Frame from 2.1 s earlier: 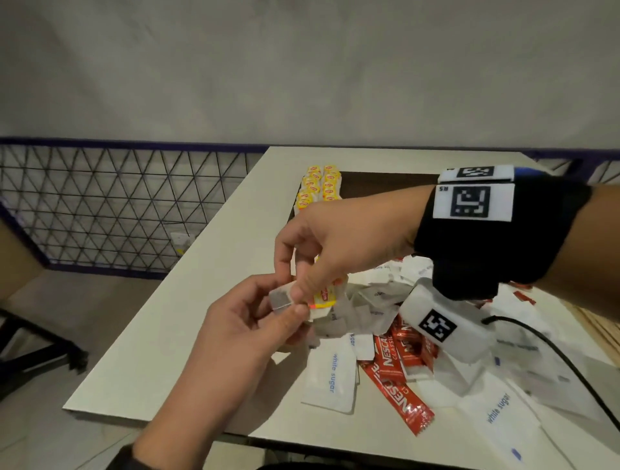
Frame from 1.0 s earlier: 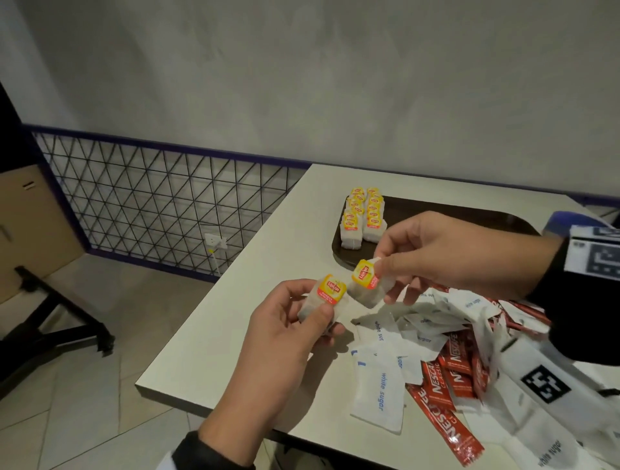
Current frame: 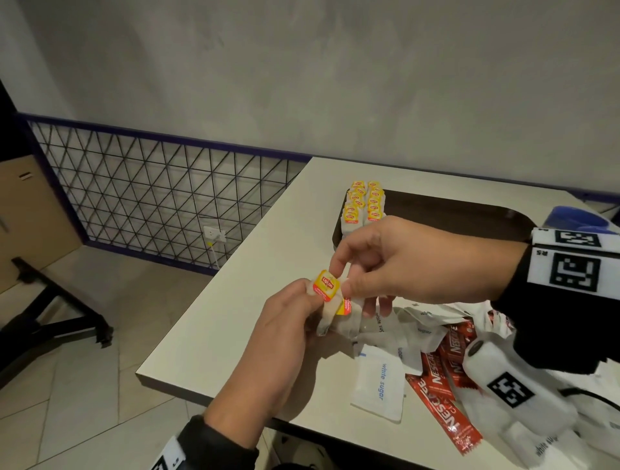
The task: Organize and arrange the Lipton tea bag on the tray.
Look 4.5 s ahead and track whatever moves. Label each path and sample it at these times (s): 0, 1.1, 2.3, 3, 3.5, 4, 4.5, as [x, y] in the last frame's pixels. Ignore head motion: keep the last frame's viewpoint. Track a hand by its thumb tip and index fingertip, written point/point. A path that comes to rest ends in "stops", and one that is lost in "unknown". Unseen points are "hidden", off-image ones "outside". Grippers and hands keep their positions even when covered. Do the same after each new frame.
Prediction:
Lipton tea bag with yellow tag: [324, 293] [335, 302] [349, 310] [350, 311] [346, 310] [343, 308] [336, 298]
Lipton tea bag with yellow tag: [346, 313] [359, 303] [375, 299] [371, 294] [364, 295] [361, 291] [360, 279]
left hand: [318, 299]/[324, 321] [340, 312]/[345, 321] [341, 314]/[364, 307] [340, 313]/[356, 308] [334, 312]/[353, 308] [333, 312]/[347, 306] [332, 303]/[338, 298]
right hand: [341, 287]/[335, 279] [351, 279]/[349, 282] [371, 281]/[365, 289] [368, 276]/[364, 283] [358, 275]/[358, 278] [354, 273]/[356, 273] [356, 271]/[358, 279]

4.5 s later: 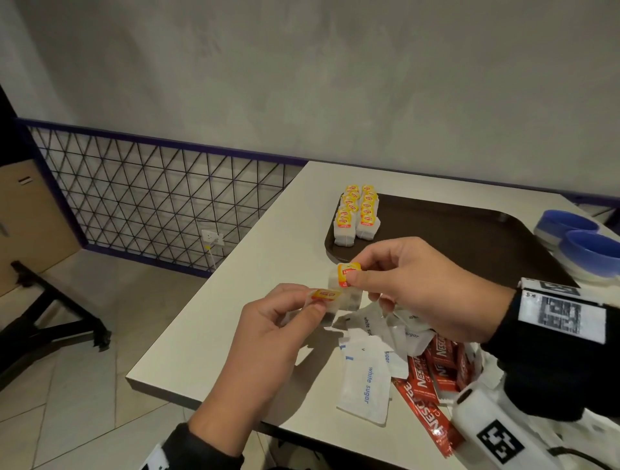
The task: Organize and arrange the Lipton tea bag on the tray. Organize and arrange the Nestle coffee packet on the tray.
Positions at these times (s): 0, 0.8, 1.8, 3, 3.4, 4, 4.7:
Lipton tea bag with yellow tag: [324, 302] [323, 298] [329, 308] [366, 234] stops
pair of red Nescafe packets: [432, 370] [432, 370] [432, 370] [432, 370] [432, 370] [432, 370] [445, 363]
left hand: [319, 307]/[326, 302] [326, 316]/[323, 280] [342, 314]/[340, 303] [325, 318]/[326, 308] [326, 311]/[325, 305] [340, 327]/[342, 323] [472, 431]/[460, 385]
right hand: [342, 276]/[345, 284] [350, 294]/[339, 293] [323, 316]/[327, 307] [364, 224]/[371, 227] [371, 246]/[372, 242] [477, 240]/[467, 234] [511, 456]/[504, 414]

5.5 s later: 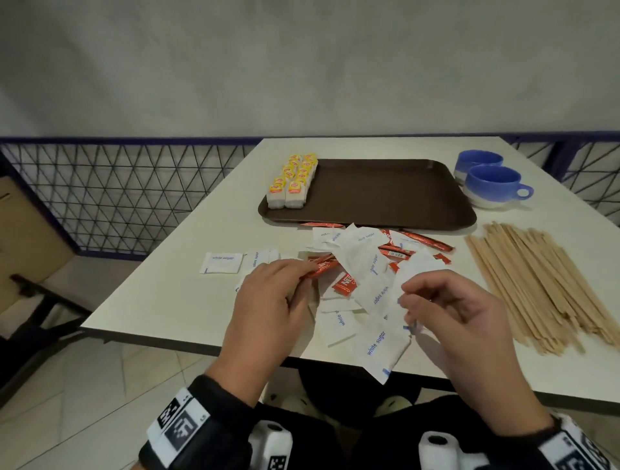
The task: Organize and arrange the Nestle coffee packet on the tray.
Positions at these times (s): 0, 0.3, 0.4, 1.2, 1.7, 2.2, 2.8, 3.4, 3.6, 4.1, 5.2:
pair of red Nescafe packets: [324, 264] [285, 244] [291, 241] [435, 279] [442, 277] [395, 306] [399, 291] [381, 298] [377, 299] [342, 176] [341, 170]
red Nescafe packet: hidden hidden hidden hidden hidden hidden [291, 300] [372, 316] [368, 318] [335, 233] [336, 194]
red Nescafe packet: hidden [286, 257] [290, 256] [382, 315] [382, 315] [382, 315] [382, 315] [382, 315] [382, 315] [382, 315] hidden
white sugar packet: hidden hidden hidden hidden [339, 253] [300, 232] [286, 240] [286, 240] [286, 240] hidden hidden
left hand: [305, 284]/[318, 265] [273, 258]/[280, 244] [273, 259]/[280, 246] [382, 282]/[411, 248] [357, 265]/[331, 252] [316, 249]/[299, 229] [309, 320]/[297, 330] [360, 302]/[367, 293] [353, 305]/[358, 287] [303, 208]/[304, 174] [313, 192]/[318, 184]
right hand: [402, 305]/[405, 299] [410, 305]/[407, 302] [403, 288]/[404, 292] [437, 272]/[434, 266] [438, 273]/[444, 263] [391, 308]/[396, 272] [402, 298]/[399, 278] [398, 292]/[392, 284] [390, 306]/[385, 292] [351, 173]/[344, 177] [349, 161]/[351, 153]

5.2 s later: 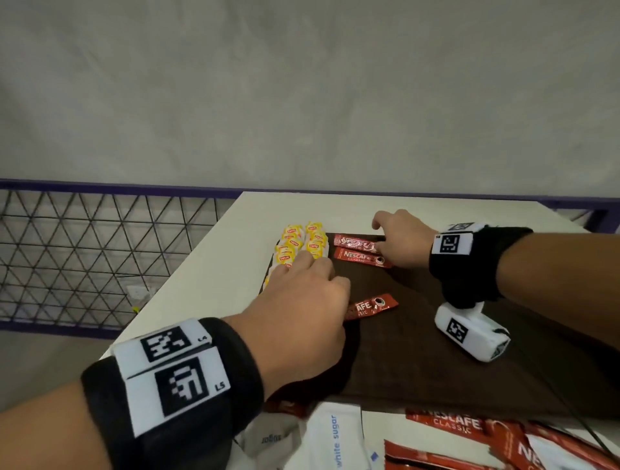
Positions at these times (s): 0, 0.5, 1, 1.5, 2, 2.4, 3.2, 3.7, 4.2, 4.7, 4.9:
pair of red Nescafe packets: [359, 250] [359, 254] [351, 251] [357, 251] [347, 251] [349, 248] [350, 248] [354, 247] [367, 246] [377, 247] [370, 246]
red Nescafe packet: [369, 307] [377, 305] [363, 302] [364, 298] [380, 287] [376, 277] [363, 258] [350, 265] [355, 262] stops
left hand: [340, 319]/[344, 296] [420, 372]/[383, 331] [425, 376]/[376, 334] [436, 378]/[386, 308] [434, 337]/[375, 322] [432, 318]/[380, 302] [419, 301]/[375, 292] [265, 287]/[257, 269] [379, 294]/[337, 273] [416, 278]/[380, 250] [418, 277]/[373, 256]
right hand: [376, 242]/[375, 227] [368, 250]/[359, 239] [357, 259]/[353, 246] [385, 257]/[387, 258] [362, 258]/[361, 254] [370, 245]/[372, 249] [372, 252]/[357, 248] [376, 253]/[364, 242] unknown

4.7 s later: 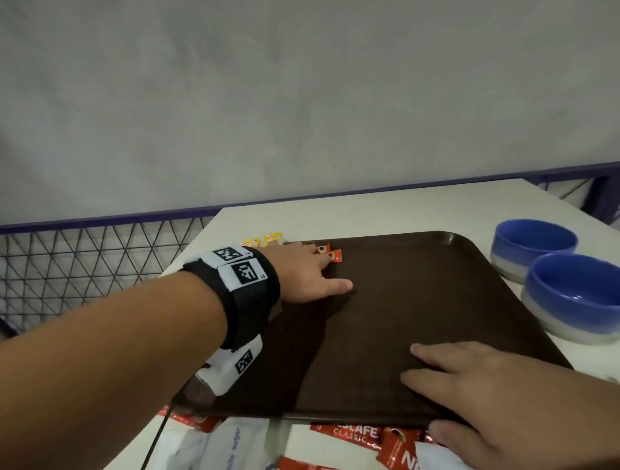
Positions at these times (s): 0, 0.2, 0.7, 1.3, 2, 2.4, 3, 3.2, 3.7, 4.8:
pair of red Nescafe packets: [327, 253] [323, 252] [316, 252] hidden hidden hidden [302, 260] stops
red Nescafe packet: [190, 419] [190, 419] [190, 419] [190, 419] [190, 419] [190, 419] [190, 419] [190, 419] [190, 419] [162, 399]
left hand: [353, 282]/[331, 255] [356, 281]/[325, 262] [346, 281]/[307, 269] unknown

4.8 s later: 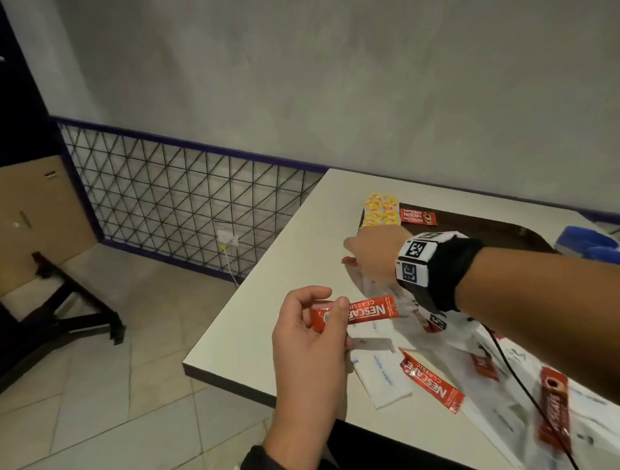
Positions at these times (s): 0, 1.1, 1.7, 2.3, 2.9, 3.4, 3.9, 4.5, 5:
red Nescafe packet: [356, 311] [365, 315] [352, 281] [354, 288] [346, 296] [352, 299] [362, 298] hidden hidden
red Nescafe packet: [351, 261] [390, 305] [366, 295] [363, 305] [363, 282] [359, 289] [367, 284] hidden hidden
left hand: [341, 298]/[333, 293] [375, 331]/[381, 302] [362, 304]/[374, 317] [361, 304]/[359, 289] [361, 307]/[361, 295] [372, 311]/[371, 301] [368, 310]/[368, 303] unknown
right hand: [353, 258]/[357, 253] [388, 320]/[386, 319] [379, 300]/[370, 302] [362, 302]/[347, 300] [375, 291]/[361, 300] [369, 294]/[361, 307] [384, 301]/[368, 295] unknown

